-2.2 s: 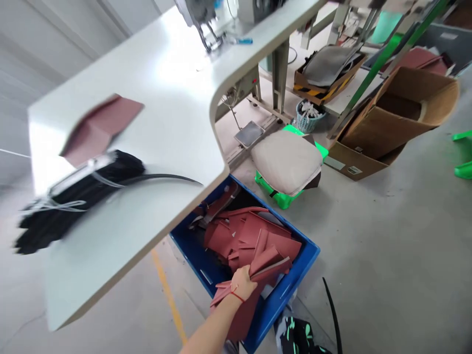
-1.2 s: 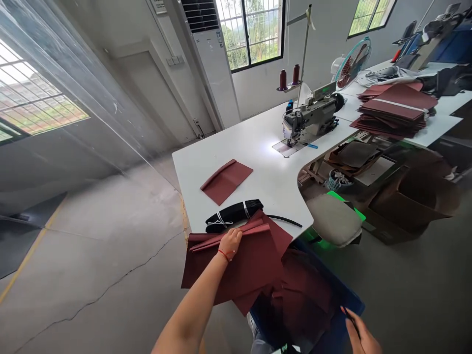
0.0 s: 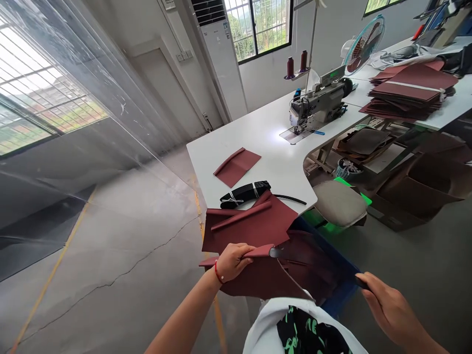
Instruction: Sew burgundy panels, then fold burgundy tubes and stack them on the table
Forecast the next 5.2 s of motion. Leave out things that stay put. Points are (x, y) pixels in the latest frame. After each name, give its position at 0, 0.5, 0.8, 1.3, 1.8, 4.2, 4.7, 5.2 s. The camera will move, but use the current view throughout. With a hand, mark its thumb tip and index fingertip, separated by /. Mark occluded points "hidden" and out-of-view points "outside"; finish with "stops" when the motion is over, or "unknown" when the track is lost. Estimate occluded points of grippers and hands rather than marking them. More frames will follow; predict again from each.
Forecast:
burgundy fabric panel: (254, 273) (261, 294) (249, 319) (331, 315) (281, 269) (235, 167) (231, 162) (234, 165)
black plastic strip: (321, 265) (358, 302) hidden hidden hidden hidden hidden hidden
black plastic strip: (286, 197) (286, 197) (286, 197) (286, 197) (286, 197) (286, 197) (286, 197) (295, 211)
left hand: (255, 257)/(258, 253) (279, 297)/(281, 274) (318, 339)/(304, 322) (327, 331)/(314, 313) (346, 277)/(338, 270) (219, 157)/(220, 153) (237, 177)/(236, 178) (253, 208)/(257, 209)
right hand: (364, 293)/(353, 278) (426, 328)/(414, 316) (350, 340)/(354, 348) (355, 320)/(356, 333) (367, 272)/(349, 250) (321, 223)/(319, 209) (308, 213)/(306, 210) unknown

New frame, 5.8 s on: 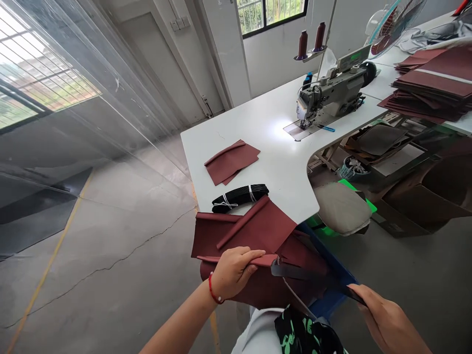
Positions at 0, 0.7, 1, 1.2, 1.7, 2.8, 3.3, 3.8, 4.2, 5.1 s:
burgundy fabric panel: (254, 281) (234, 322) (246, 323) (238, 322) (236, 323) (223, 346) (289, 343) outside (296, 337) (227, 169)
black plastic strip: (313, 278) (342, 319) (357, 339) outside hidden hidden hidden hidden hidden hidden
left hand: (258, 263)/(265, 254) (313, 323)/(297, 306) (296, 335)/(298, 330) (298, 349)/(302, 345) outside outside (223, 314)/(207, 307) outside (253, 344)/(249, 332) (217, 165)/(211, 160)
right hand: (359, 302)/(344, 285) (365, 327)/(343, 320) (388, 352)/outside outside outside unknown

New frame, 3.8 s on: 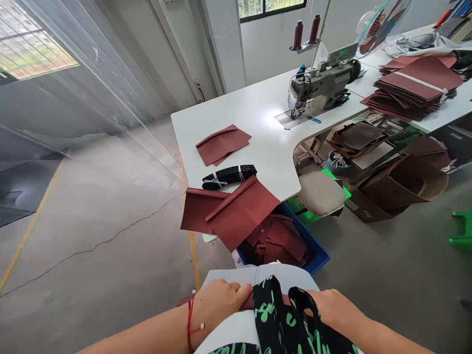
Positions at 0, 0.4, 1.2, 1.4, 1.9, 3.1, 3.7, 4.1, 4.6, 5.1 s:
burgundy fabric panel: (249, 300) (266, 270) (217, 151) stops
burgundy fabric panel: (243, 212) (243, 212) (243, 212) (243, 212) (237, 220) (243, 224) (235, 235) (233, 239) (234, 239) (231, 256)
black plastic strip: hidden hidden hidden hidden hidden (305, 227) (294, 228) (297, 231) (299, 231) (307, 244)
left hand: (246, 306)/(244, 297) (231, 274)/(228, 269) (207, 145)/(201, 141) (225, 170)/(226, 168) (233, 202)/(238, 202) (233, 209)/(242, 209) (227, 217)/(241, 214) (227, 219)/(241, 216) (228, 221)/(240, 217) (251, 252)/(247, 242)
right hand: (305, 310)/(298, 310) (304, 274)/(292, 265) (271, 215)/(268, 221) (267, 204)/(266, 207) (274, 195)/(273, 198) (329, 255)/(324, 244) (333, 263)/(326, 245) (336, 265)/(330, 247) (339, 266)/(333, 250) (350, 265)/(335, 250)

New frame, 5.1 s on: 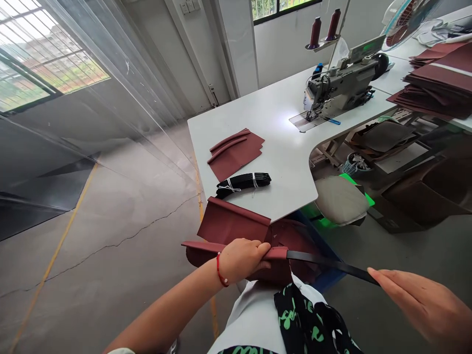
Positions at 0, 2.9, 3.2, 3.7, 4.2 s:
burgundy fabric panel: (247, 265) (285, 281) (266, 284) (255, 249) (230, 156)
left hand: (269, 267)/(265, 254) (220, 272)/(211, 281) (200, 270)/(201, 291) (221, 230)/(231, 212) (230, 165)/(229, 155)

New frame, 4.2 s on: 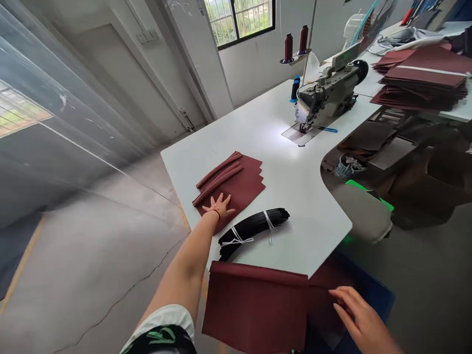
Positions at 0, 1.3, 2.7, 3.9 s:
burgundy fabric panel: (256, 307) (266, 300) (269, 311) hidden
black plastic strip: hidden hidden (309, 229) (429, 341)
tied bundle of black strips: (253, 228) (264, 211) stops
left hand: (233, 206)/(228, 193) (284, 293)/(278, 270) (268, 276)/(271, 262) outside/(327, 341)
right hand: (339, 300)/(330, 292) (291, 209)/(292, 206) (343, 241)/(339, 235) outside

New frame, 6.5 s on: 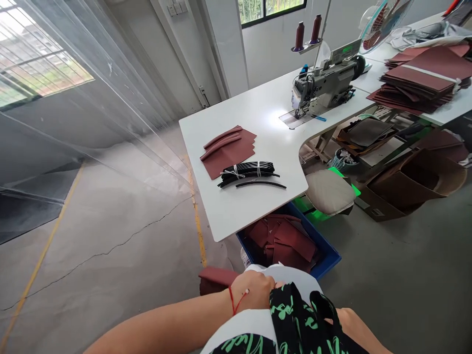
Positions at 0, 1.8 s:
burgundy fabric panel: (221, 281) (216, 143)
left hand: (272, 294)/(266, 296) (243, 175)/(243, 175)
right hand: (324, 313)/(322, 331) (271, 183)/(273, 184)

